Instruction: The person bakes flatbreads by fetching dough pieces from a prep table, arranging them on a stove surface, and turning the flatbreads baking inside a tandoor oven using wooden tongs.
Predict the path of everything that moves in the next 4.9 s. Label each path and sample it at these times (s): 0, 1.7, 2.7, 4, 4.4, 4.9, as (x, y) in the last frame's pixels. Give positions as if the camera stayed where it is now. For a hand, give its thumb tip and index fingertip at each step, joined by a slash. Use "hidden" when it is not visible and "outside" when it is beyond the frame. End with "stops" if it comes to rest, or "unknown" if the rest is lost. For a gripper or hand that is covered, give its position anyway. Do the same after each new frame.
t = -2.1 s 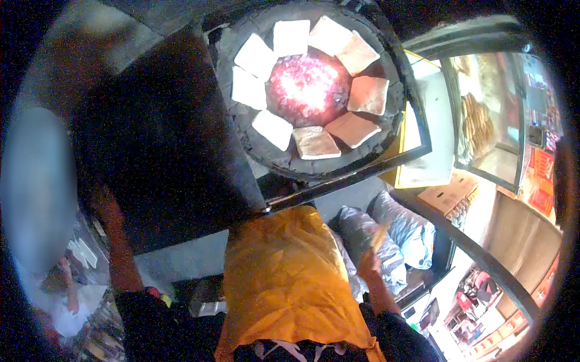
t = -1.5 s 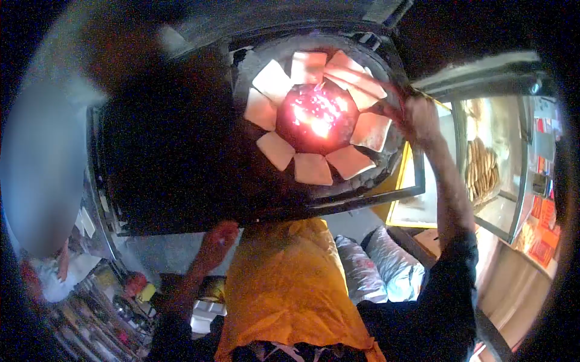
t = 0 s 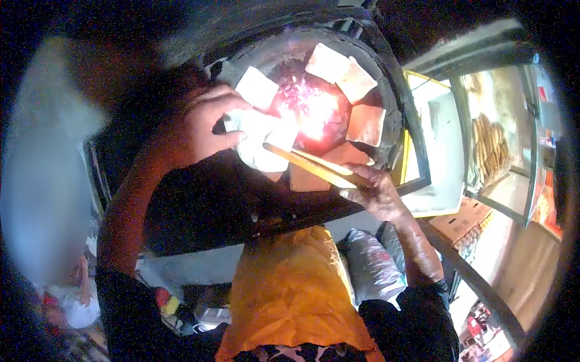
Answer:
wooden tongs: (315, 166) (300, 239) (334, 276) (350, 249) (329, 277) (300, 309)
black sliding griddle lid with handle: (177, 186) (167, 168) (183, 168) (299, 123) stops
square half-baked flatbread: (264, 140) (286, 66) (286, 66) hidden hidden hidden
left hand: (235, 129)/(245, 102) (111, 218)/(104, 216) (120, 205)/(121, 204) (171, 173)/(178, 172) (209, 156)/(230, 157) (200, 242)/(202, 244)
right hand: (346, 193)/(346, 167) (332, 279)/(327, 247) (332, 297)/(342, 295) (349, 270)/(347, 271) (296, 315)/(301, 310) (291, 321)/(295, 319)

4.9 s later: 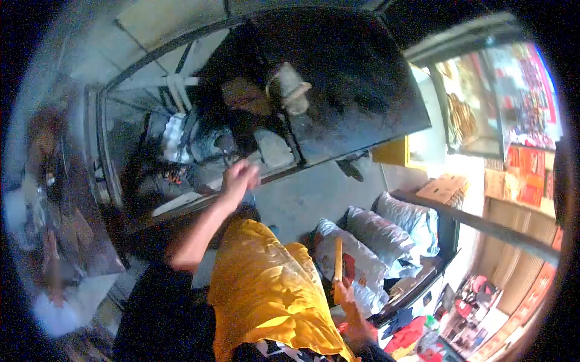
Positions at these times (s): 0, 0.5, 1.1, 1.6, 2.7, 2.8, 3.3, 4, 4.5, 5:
wooden tongs: (339, 267) (307, 247) (228, 272) (166, 246) (142, 223) stops
square raw dough piece: hidden hidden hidden (67, 249) (83, 220) (83, 219) (99, 235) (283, 89) (301, 25) (301, 25)
left hand: (256, 168)/(255, 174) (249, 266)/(249, 263) (197, 298)/(195, 298) (136, 285)/(139, 280) (73, 226)/(72, 224) (74, 225)/(72, 222) (67, 257)/(68, 245) (238, 70)/(242, 64) (208, 85)/(214, 77) (98, 204)/(103, 179)
right hand: (336, 280)/(337, 278) (321, 280)/(320, 265) (259, 316)/(255, 301) (158, 275)/(163, 274) (236, 259)/(237, 254) (197, 261)/(200, 253) (90, 254)/(96, 238) (297, 72)/(291, 67) (207, 66)/(215, 57) (87, 164)/(95, 147)

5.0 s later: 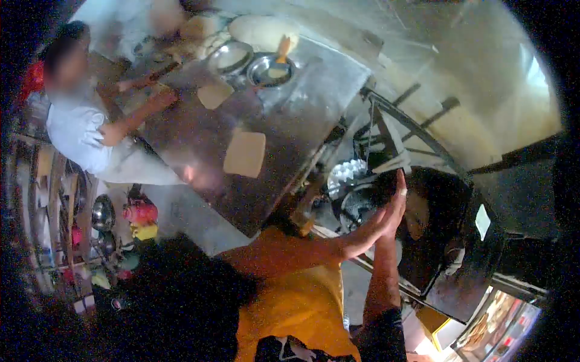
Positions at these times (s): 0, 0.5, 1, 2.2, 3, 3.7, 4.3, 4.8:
square raw dough piece: (215, 93) (217, 90) (220, 93) (470, 249) (476, 239) stops
square raw dough piece: (245, 153) (245, 153) (245, 153) (245, 153) (245, 153) (245, 153) (361, 230) (471, 283)
left hand: (382, 225)/(389, 207) (216, 99)/(216, 94) (210, 92)/(209, 85) (471, 242)/(472, 231) (373, 259)/(373, 253) (224, 160)/(221, 159) (348, 215)/(356, 200) (457, 274)/(461, 263)
right hand: (401, 190)/(400, 176) (339, 247)/(343, 244) (331, 233)/(335, 228) (483, 263)/(480, 261) (471, 240)/(475, 235) (358, 286)/(366, 280) (385, 257)/(377, 248) (469, 292)/(468, 287)

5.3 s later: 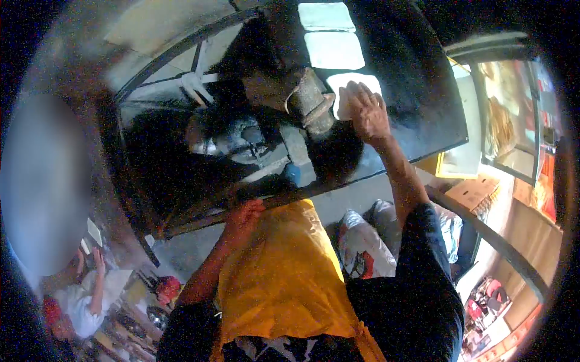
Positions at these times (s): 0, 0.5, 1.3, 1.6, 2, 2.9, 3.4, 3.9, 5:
square raw dough piece: (355, 96) (357, 83) (358, 93) stops
square raw dough piece: (94, 232) (94, 232) (94, 232) (94, 232) (94, 232) (99, 222) (291, 232) (356, 206) (375, 21)
left hand: (257, 212)/(259, 203) (250, 219)/(250, 211) (240, 224)/(240, 215) (191, 230)/(196, 225) (113, 236)/(115, 234) (90, 228)/(88, 216) (257, 230)/(267, 213) (312, 218)/(313, 203) (292, 261)/(293, 254)
right hand: (356, 109)/(349, 90) (355, 98)/(350, 77) (342, 116)/(342, 93) (341, 105)/(350, 88) (282, 218)/(286, 207) (149, 238)/(156, 223) (314, 241)/(311, 230) (375, 217)/(370, 207) (368, 39)/(369, 22)

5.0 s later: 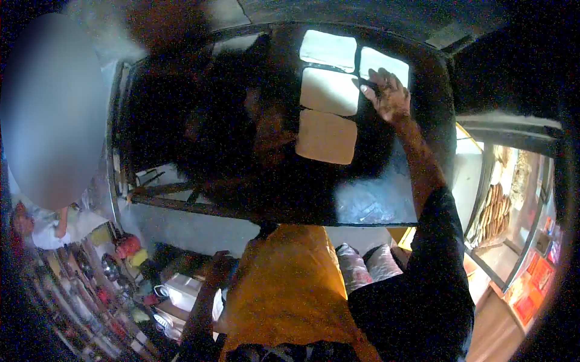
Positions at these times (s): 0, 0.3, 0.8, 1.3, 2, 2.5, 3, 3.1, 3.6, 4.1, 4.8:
wooden tongs: (131, 195) (131, 195) (131, 195) (131, 195) (131, 195) (131, 195) (131, 215) (131, 220) (132, 244) (226, 330) (261, 292)
left hand: (231, 267)/(234, 261) (217, 262)/(223, 264) (204, 235)/(208, 229) (209, 226)/(212, 222) (178, 244)/(178, 241) (168, 238)/(170, 232) (133, 217)/(135, 213) (137, 209)/(141, 204) (135, 258)/(132, 253) (202, 323)/(208, 323) (149, 195)/(154, 195)
right hand: (364, 90)/(375, 71) (337, 79)/(346, 57) (309, 165)/(324, 141) (267, 251)/(276, 236) (253, 302)/(261, 299) (250, 295)/(256, 293) (196, 269)/(199, 271) (188, 269)/(194, 268) (186, 286)/(192, 283) (231, 325)/(225, 317) (244, 296)/(251, 297)

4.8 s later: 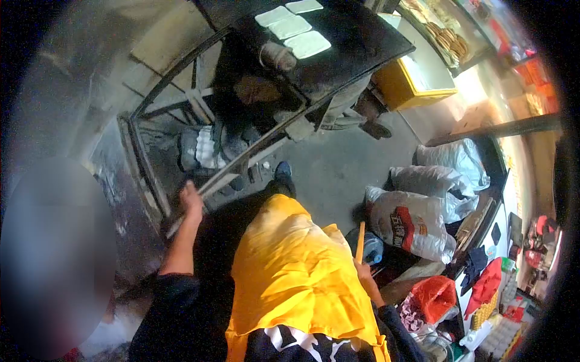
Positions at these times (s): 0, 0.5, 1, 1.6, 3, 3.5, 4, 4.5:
wooden tongs: (360, 244) (350, 178) (337, 202) (338, 220) (335, 127) (335, 114) (314, 105) (309, 103)
black sliding griddle lid with handle: (326, 43) (326, 43) (326, 43) (326, 43) (320, 30) (326, 27) (284, 51) (241, 84)
off-white cloth rag: (256, 90) (256, 90) (256, 90) (255, 108) (283, 48) (292, 43) (228, 77) (179, 124)
left hand: (191, 183)/(195, 189) (227, 109)/(230, 117) (249, 102)/(238, 102) (252, 98)/(248, 100) (279, 50)/(287, 46) (298, 51)/(296, 48) (233, 96)/(230, 83) (185, 134)/(179, 124)
right hand: (348, 262)/(355, 262) (348, 191)/(347, 196) (334, 211)/(335, 218) (333, 232)/(336, 237) (326, 146)/(356, 131) (325, 134)/(341, 129) (312, 121)/(331, 116) (313, 118)/(329, 114)

